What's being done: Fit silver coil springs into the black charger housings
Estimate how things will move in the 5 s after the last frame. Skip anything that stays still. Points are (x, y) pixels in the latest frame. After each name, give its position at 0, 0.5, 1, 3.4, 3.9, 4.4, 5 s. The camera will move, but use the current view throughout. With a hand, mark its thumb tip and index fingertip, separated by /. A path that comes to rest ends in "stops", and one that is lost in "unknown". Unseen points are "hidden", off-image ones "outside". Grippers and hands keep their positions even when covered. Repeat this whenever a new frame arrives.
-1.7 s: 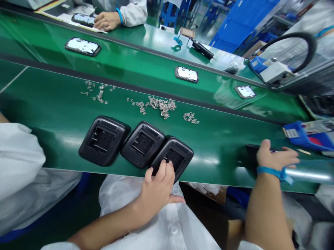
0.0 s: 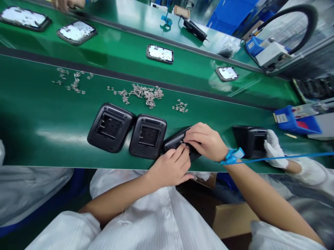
right hand: (188, 139)/(184, 143) (186, 139)/(181, 143) (187, 145)/(181, 147) (199, 108)/(202, 107) stops

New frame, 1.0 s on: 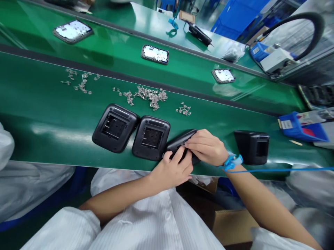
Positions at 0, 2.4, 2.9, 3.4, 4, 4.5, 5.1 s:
black charger housing: (151, 138) (151, 138) (151, 138) (151, 138) (151, 138) (151, 138) (144, 136)
right hand: (191, 147)/(184, 149) (203, 111)/(206, 110) (203, 111)/(206, 109) (201, 111)/(204, 109) (202, 110)/(204, 109) (209, 109)/(208, 108) (206, 108)/(206, 108)

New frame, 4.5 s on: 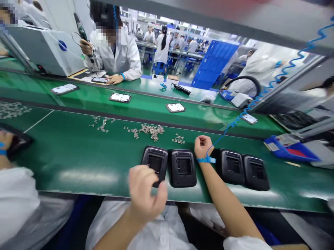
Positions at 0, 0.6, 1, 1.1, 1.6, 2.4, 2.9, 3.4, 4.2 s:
black charger housing: (154, 164) (150, 161) (106, 156) (104, 155) (104, 137) stops
black charger housing: (183, 168) (179, 166) (138, 158) (135, 157) (124, 148) stops
black charger housing: (231, 167) (231, 167) (231, 167) (231, 167) (231, 167) (231, 167) (231, 167) (182, 155) (171, 166)
silver coil spring: hidden hidden hidden hidden (189, 135) hidden hidden (180, 149) (169, 152)
left hand: (168, 172)/(163, 179) (170, 164)/(171, 169) (127, 155)/(125, 162) (125, 154)/(122, 162) (163, 181)/(155, 191) unknown
right hand: (200, 136)/(200, 136) (199, 136)/(199, 135) (187, 140)/(187, 138) (187, 140)/(186, 138) (191, 137)/(188, 133) (189, 136)/(188, 137) (202, 145)/(198, 144) (185, 149)/(182, 150) (174, 153)/(171, 155)

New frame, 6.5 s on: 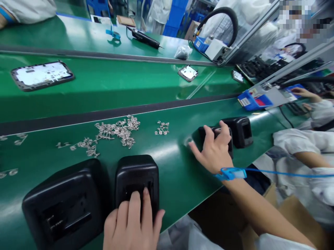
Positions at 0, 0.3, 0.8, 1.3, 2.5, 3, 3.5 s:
black charger housing: (137, 186) (121, 193) (78, 200) stops
black charger housing: (213, 141) (187, 173) (191, 175) (191, 175) (191, 175) (192, 177) (163, 184)
silver coil spring: hidden hidden (159, 132) (156, 157) (159, 148) (173, 126) (168, 166)
silver coil spring: hidden hidden hidden (155, 161) (153, 156) (148, 144) (148, 144)
left hand: (154, 207)/(146, 192) (140, 209)/(130, 197) (171, 209)/(169, 196) (164, 184)/(158, 166) (170, 174)/(156, 158) (200, 221)/(203, 207) (173, 196)/(165, 185)
right hand: (191, 142)/(205, 127) (172, 154)/(174, 140) (162, 133)/(162, 136) (159, 156)/(158, 158) (160, 144)/(159, 146) (173, 122)/(174, 125) (171, 156)/(170, 161)

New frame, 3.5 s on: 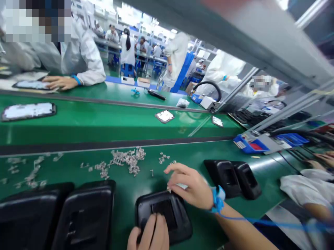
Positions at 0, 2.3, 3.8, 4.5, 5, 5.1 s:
black charger housing: (163, 217) (156, 209) (137, 207) (45, 228) stops
silver coil spring: (169, 189) (158, 200) hidden hidden hidden hidden
silver coil spring: (152, 172) (152, 172) (159, 171) (159, 174) (210, 180) (210, 181)
left hand: (173, 232)/(165, 215) (171, 227)/(168, 214) (155, 235)/(135, 214) outside/(150, 231) outside/(160, 222) outside/(161, 221)
right hand: (172, 180)/(171, 184) (163, 197)/(158, 201) (160, 172)/(159, 173) (157, 173)/(158, 171) (213, 179)/(212, 180) (214, 182)/(213, 184)

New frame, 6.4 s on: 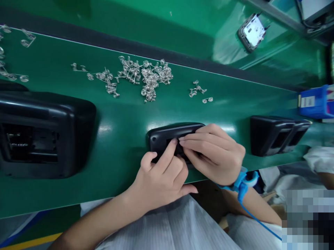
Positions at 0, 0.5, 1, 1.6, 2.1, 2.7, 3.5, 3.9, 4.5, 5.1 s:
black charger housing: (175, 142) (174, 146) (123, 143) stops
black charger housing: (270, 135) (270, 135) (266, 133) (192, 166) (187, 159) (184, 156) (187, 156) (185, 155) (183, 157) (160, 147)
black charger housing: (296, 134) (296, 134) (296, 134) (296, 134) (296, 134) (296, 134) (296, 134) (296, 134) (296, 134) (241, 131)
silver coil spring: (178, 140) (170, 144) (111, 146) (111, 141) stops
silver coil spring: hidden hidden (214, 98) (203, 93) (214, 99) (192, 154) (193, 157) (193, 156) hidden hidden
left hand: (199, 191)/(180, 163) (188, 181)/(176, 162) (153, 171)/(140, 156) (198, 200)/(195, 168) (197, 187)/(191, 160) (197, 186)/(190, 161) (201, 200)/(191, 166) (199, 192)/(188, 165) (190, 191)/(183, 167) (180, 176)/(165, 156)
right hand: (186, 143)/(181, 148) (204, 145)/(201, 144) (241, 136)/(286, 128) (202, 98)/(203, 91) (214, 101)/(212, 104) (201, 155)/(191, 151) (202, 163)/(195, 160) (200, 161)/(193, 159) (243, 135)/(247, 132) (218, 137)/(246, 124)

